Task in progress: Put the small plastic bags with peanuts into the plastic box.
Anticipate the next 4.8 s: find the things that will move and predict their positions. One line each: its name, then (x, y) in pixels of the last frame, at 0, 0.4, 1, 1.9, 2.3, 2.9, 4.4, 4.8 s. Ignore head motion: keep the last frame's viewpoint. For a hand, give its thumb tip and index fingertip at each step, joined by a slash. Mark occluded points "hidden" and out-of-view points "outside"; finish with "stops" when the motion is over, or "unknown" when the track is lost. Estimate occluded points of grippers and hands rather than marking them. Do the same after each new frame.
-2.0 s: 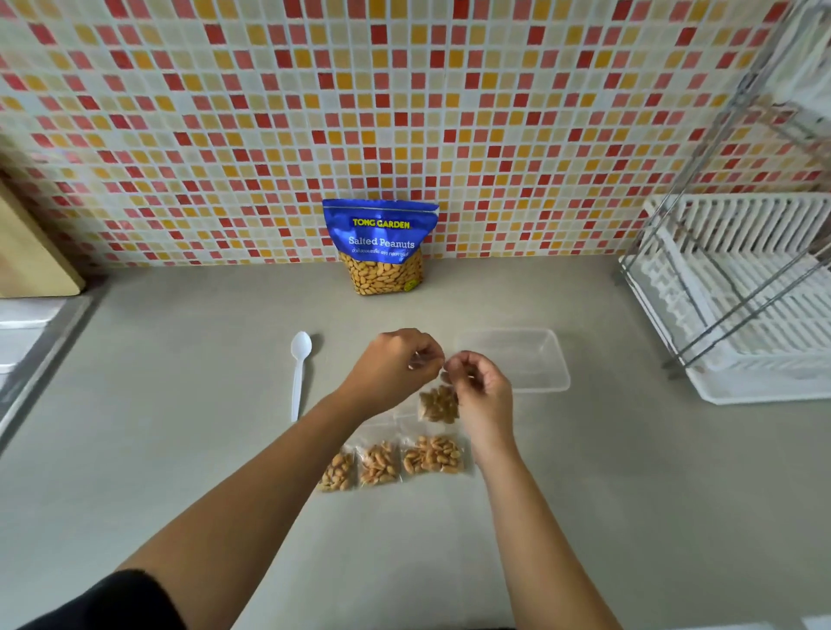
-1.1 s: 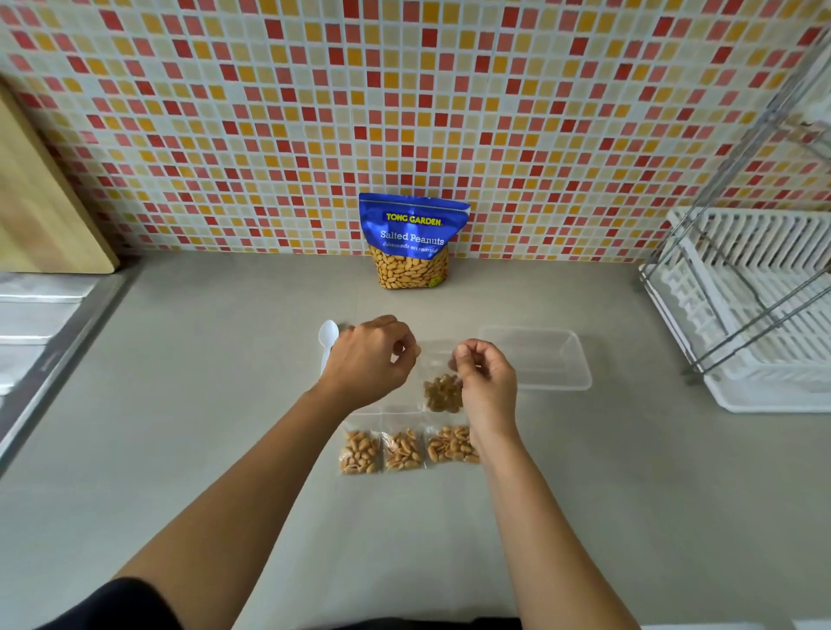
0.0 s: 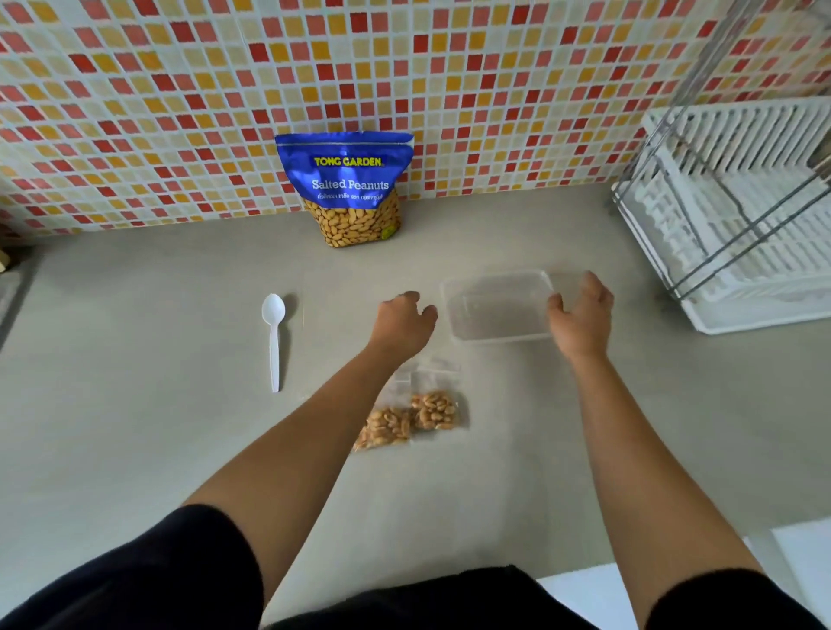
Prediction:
clear plastic box: (499, 309) (458, 295) (376, 311) (381, 309) (365, 319) stops
clear plastic lid: (499, 304) (458, 291) (378, 306) (483, 246) (475, 289) stops
small bag of peanuts: (436, 404) (436, 404) (436, 404) (436, 404) (436, 404) (436, 398) (391, 321) (394, 323)
left hand: (429, 302)/(416, 304) (402, 318)/(397, 291) (326, 318)/(318, 300) (330, 306)/(309, 284) (313, 323)/(306, 292) (308, 328)/(304, 296) (315, 323)/(309, 296) (336, 419)/(317, 399)
right hand: (555, 300)/(586, 278) (508, 307)/(514, 280) (429, 317)/(440, 290) (505, 283)/(533, 273) (489, 312)/(524, 308) (450, 362)/(456, 363) (383, 318)/(385, 306) (379, 415)/(407, 380)

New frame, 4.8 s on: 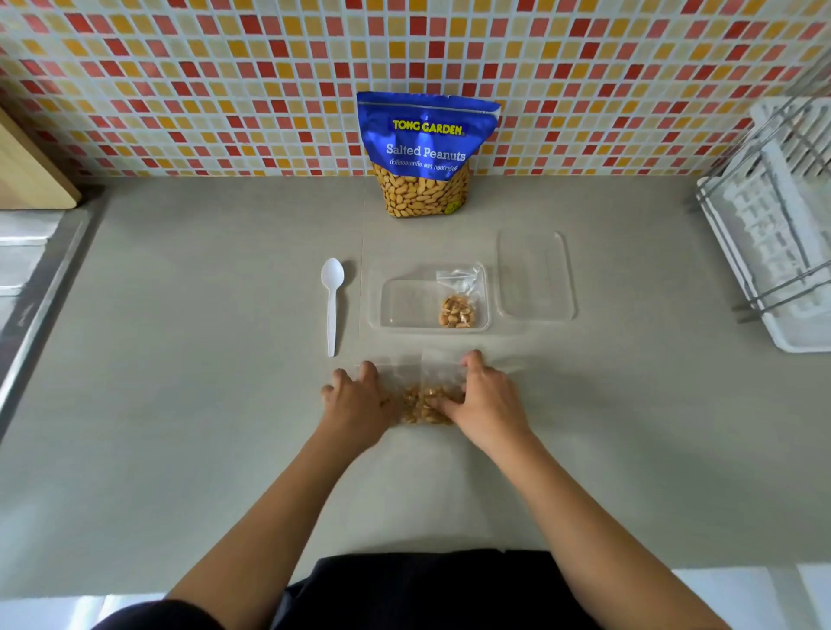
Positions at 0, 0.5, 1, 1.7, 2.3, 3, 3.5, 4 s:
small bag of peanuts: (378, 398) (382, 396) (390, 315) (390, 312) (390, 309) hidden hidden hidden
small bag of peanuts: (408, 400) (408, 400) (408, 400) (408, 400) (425, 395) (417, 307) (407, 314) (407, 314)
small bag of peanuts: (439, 396) (440, 396) (458, 315) (426, 308) (428, 310) hidden hidden hidden
small bag of peanuts: (468, 386) (468, 386) (468, 386) (468, 386) (466, 387) (443, 306) (450, 313) (450, 313)
left hand: (388, 395)/(368, 373) (385, 404)/(383, 383) (371, 321)/(379, 290) (380, 312)/(387, 306) (418, 403)/(419, 375) (393, 309)/(399, 303) (384, 315)/(375, 301) (361, 318)/(363, 312)
right hand: (431, 397)/(461, 365) (443, 404)/(445, 383) (461, 317)/(458, 294) (440, 301)/(430, 274) (462, 406)/(468, 378) (460, 319)/(453, 289) (485, 287)/(498, 261) (532, 311)/(582, 297)

